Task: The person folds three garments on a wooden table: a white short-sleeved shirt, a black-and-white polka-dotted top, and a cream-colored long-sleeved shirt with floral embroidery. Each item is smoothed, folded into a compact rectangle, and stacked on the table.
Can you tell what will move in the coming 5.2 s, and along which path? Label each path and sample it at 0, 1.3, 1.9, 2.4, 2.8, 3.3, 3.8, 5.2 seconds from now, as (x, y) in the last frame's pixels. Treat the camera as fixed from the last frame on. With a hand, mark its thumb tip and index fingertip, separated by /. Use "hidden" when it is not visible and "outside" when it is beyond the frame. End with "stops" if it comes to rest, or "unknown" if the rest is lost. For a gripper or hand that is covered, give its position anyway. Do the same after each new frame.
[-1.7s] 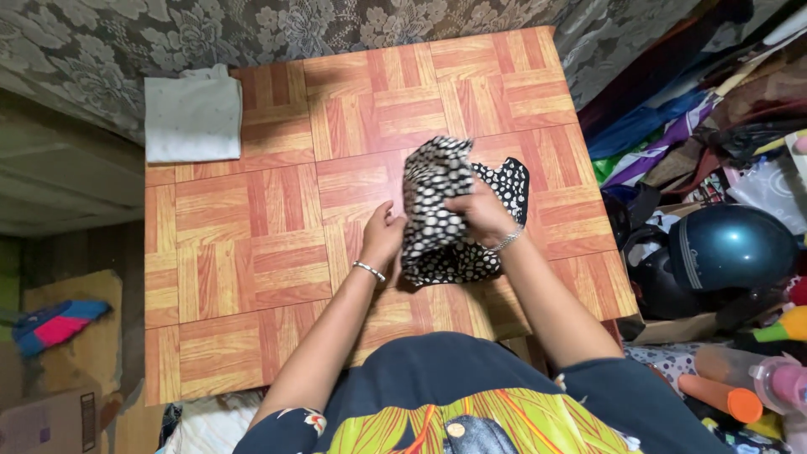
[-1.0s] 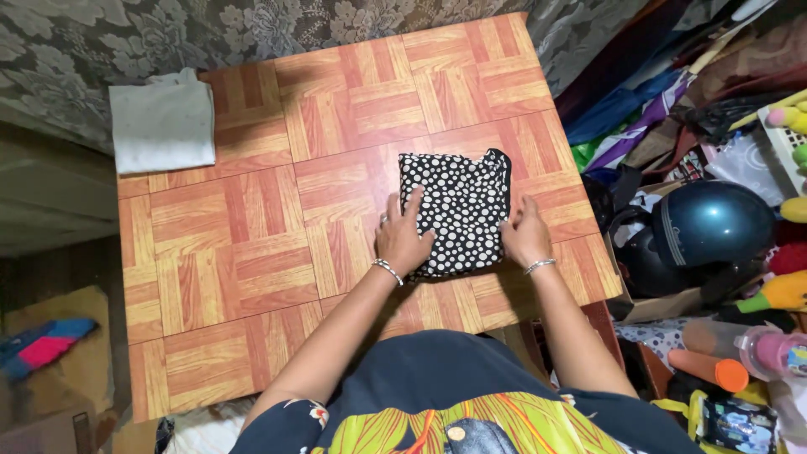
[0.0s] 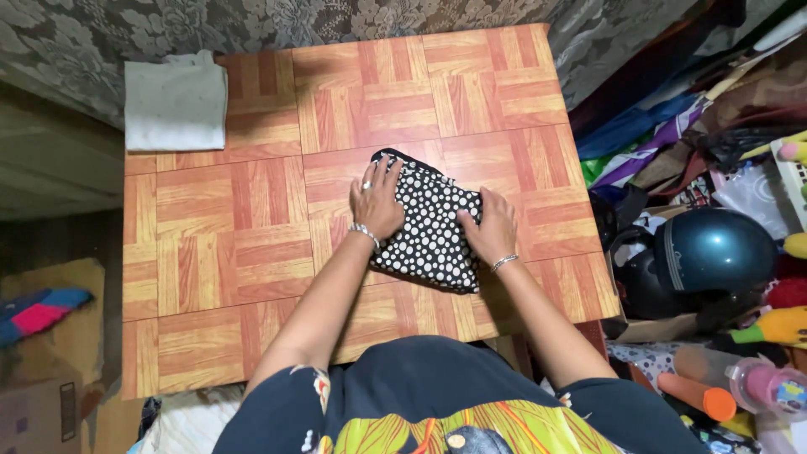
black-and-white polka-dot top: (426, 224) (224, 201) (182, 189) (182, 189) (182, 189) (128, 214) (95, 152) (169, 113)
folded white shirt: (175, 105) (175, 105) (154, 100) (150, 106) (186, 189) (173, 178) (142, 111) (165, 65)
left hand: (392, 203)/(399, 160) (231, 210)/(213, 189) (141, 138)/(109, 128) (108, 125)/(107, 125) (173, 237)/(148, 216) (215, 229)/(195, 207) (169, 154)/(149, 129) (72, 281)/(79, 275)
right hand: (459, 212)/(480, 188) (259, 195)/(270, 163) (195, 119)/(229, 121) (195, 91)/(205, 106) (225, 205)/(223, 174) (228, 237)/(178, 192) (178, 172)/(149, 128) (141, 244)/(94, 215)

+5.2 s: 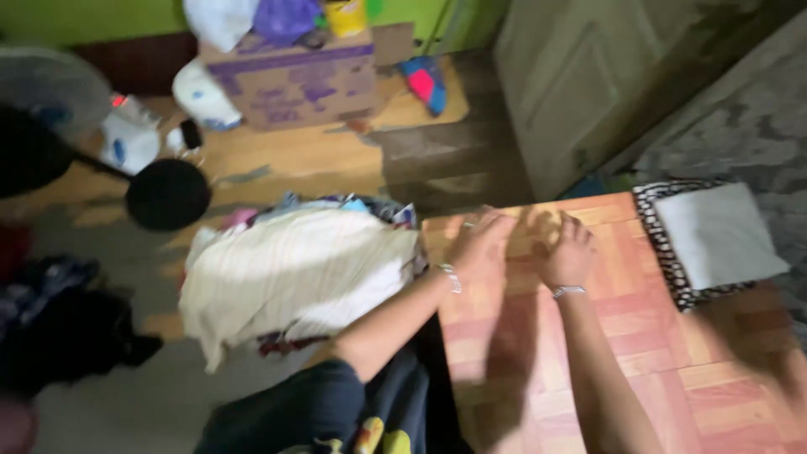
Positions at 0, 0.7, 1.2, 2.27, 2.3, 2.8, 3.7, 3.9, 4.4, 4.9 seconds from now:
cream floral-embroidered shirt: (296, 277) (269, 246) (241, 250) outside outside outside outside outside outside outside
left hand: (513, 227)/(517, 227) (328, 289)/(325, 256) (334, 277)/(317, 244) (603, 389)/(607, 407) (635, 392)/(634, 428) (748, 433)/outside (628, 445)/(612, 425) outside outside (662, 411)/(682, 391)
right hand: (534, 248)/(563, 213) (352, 287)/(339, 244) (361, 274)/(353, 253) outside/(673, 440) outside outside outside outside outside outside

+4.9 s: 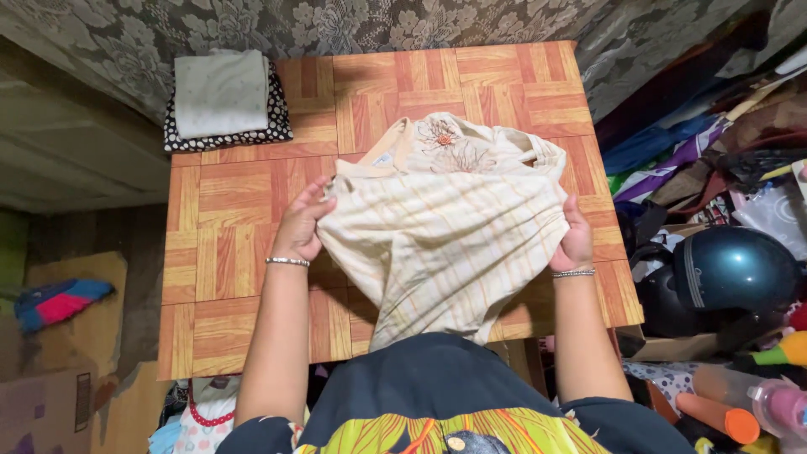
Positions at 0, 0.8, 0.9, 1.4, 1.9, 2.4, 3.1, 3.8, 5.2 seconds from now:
cream floral-embroidered shirt: (441, 227) (533, 119) (497, 155) (449, 186) (461, 179) (444, 206) (580, 85) (478, 148) (453, 159)
left hand: (333, 199)/(323, 176) (359, 47)/(362, 61) (342, 121)/(352, 121) (316, 192)/(314, 179) (307, 152)/(304, 145) (339, 226)/(313, 216) outside (321, 104)/(322, 111) (464, 65)/(453, 77)
right hand: (571, 197)/(545, 183) (611, 174)/(618, 155) (543, 224)/(558, 208) (528, 249)/(521, 256) (549, 273)/(550, 259) (515, 280)/(509, 287) outside/(781, 87) (468, 279)/(470, 271) (495, 158)/(516, 148)

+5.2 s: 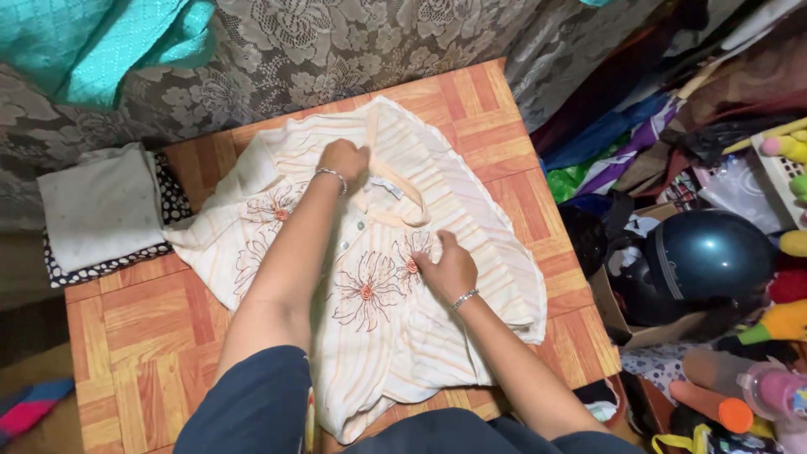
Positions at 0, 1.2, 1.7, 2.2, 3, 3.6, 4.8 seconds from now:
cream floral-embroidered shirt: (372, 259) (385, 258) (388, 253) (411, 232) (395, 264) (387, 293) (377, 294)
left hand: (368, 154)/(361, 163) (351, 168)/(363, 167) (287, 131)/(294, 134) (368, 106)/(369, 70) (371, 325)/(354, 288) (417, 396)/(441, 374) (394, 286)/(375, 271)
right hand: (416, 255)/(440, 235) (438, 266)/(444, 239) (445, 271)/(444, 250) (504, 253)/(520, 228) (491, 386)/(490, 365) (569, 440)/(543, 375) (439, 370)/(443, 355)

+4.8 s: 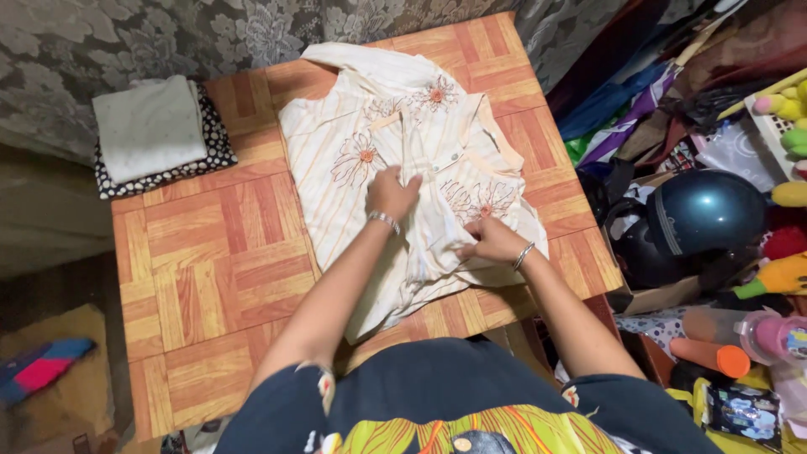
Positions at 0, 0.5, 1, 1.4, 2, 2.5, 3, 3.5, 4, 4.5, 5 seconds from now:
cream floral-embroidered shirt: (403, 189) (409, 173) (408, 179) (408, 177) (411, 188) (407, 183) (397, 171) (401, 192) (381, 196) (368, 186) (375, 174)
left hand: (420, 180)/(401, 172) (401, 95)/(401, 86) (401, 153)/(377, 126) (430, 294)/(434, 250) (371, 309)/(385, 293) (319, 212)/(328, 204) (391, 219)/(372, 187) (372, 233)/(345, 205) (379, 153)/(366, 147) (380, 142)/(355, 115) (382, 144)/(364, 115)
right hand: (460, 256)/(464, 246) (476, 243)/(480, 227) (485, 232)/(487, 239) (515, 252)/(514, 236) (507, 267)/(504, 265) (480, 158)/(468, 161) (403, 207)/(411, 175) (432, 197)/(448, 167) (335, 101)/(344, 81) (344, 16)/(348, 23) outside

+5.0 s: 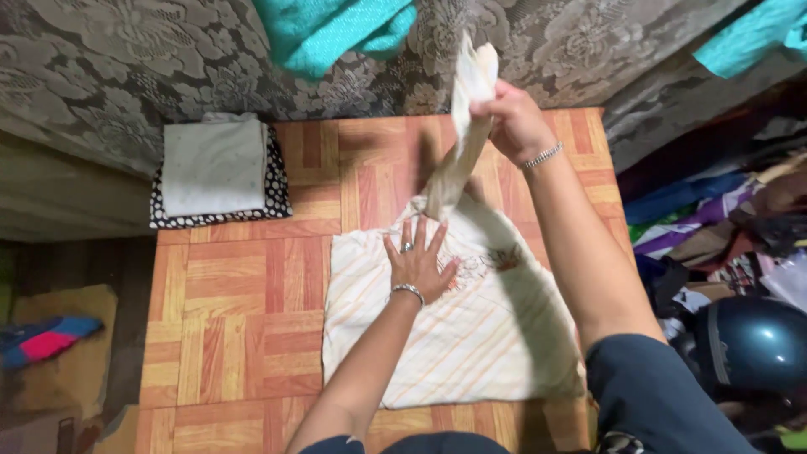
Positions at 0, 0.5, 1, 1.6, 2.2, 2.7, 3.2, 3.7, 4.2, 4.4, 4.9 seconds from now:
cream floral-embroidered shirt: (448, 303) (453, 318) (465, 345) (469, 355) (461, 333) (462, 338) (457, 333) (460, 325) (464, 326) (466, 327) (469, 349)
left hand: (457, 259)/(443, 222) (435, 271)/(435, 249) (452, 387)/(479, 351) (453, 405)/(441, 396) (446, 395)/(444, 363) (466, 414)/(449, 375) (425, 372)/(425, 328) (379, 348)/(385, 325) (371, 366)/(360, 335) (353, 375)/(358, 326) (332, 436)/(354, 380)
right hand: (478, 110)/(471, 92) (507, 380)/(495, 372) (490, 389)/(485, 377) (520, 413)/(520, 410) (520, 385)/(518, 375) (495, 327)/(512, 319) (524, 335)/(527, 303) (520, 323)/(522, 309) (550, 351)/(550, 330) (553, 349)/(550, 340) (584, 400)/(573, 368)

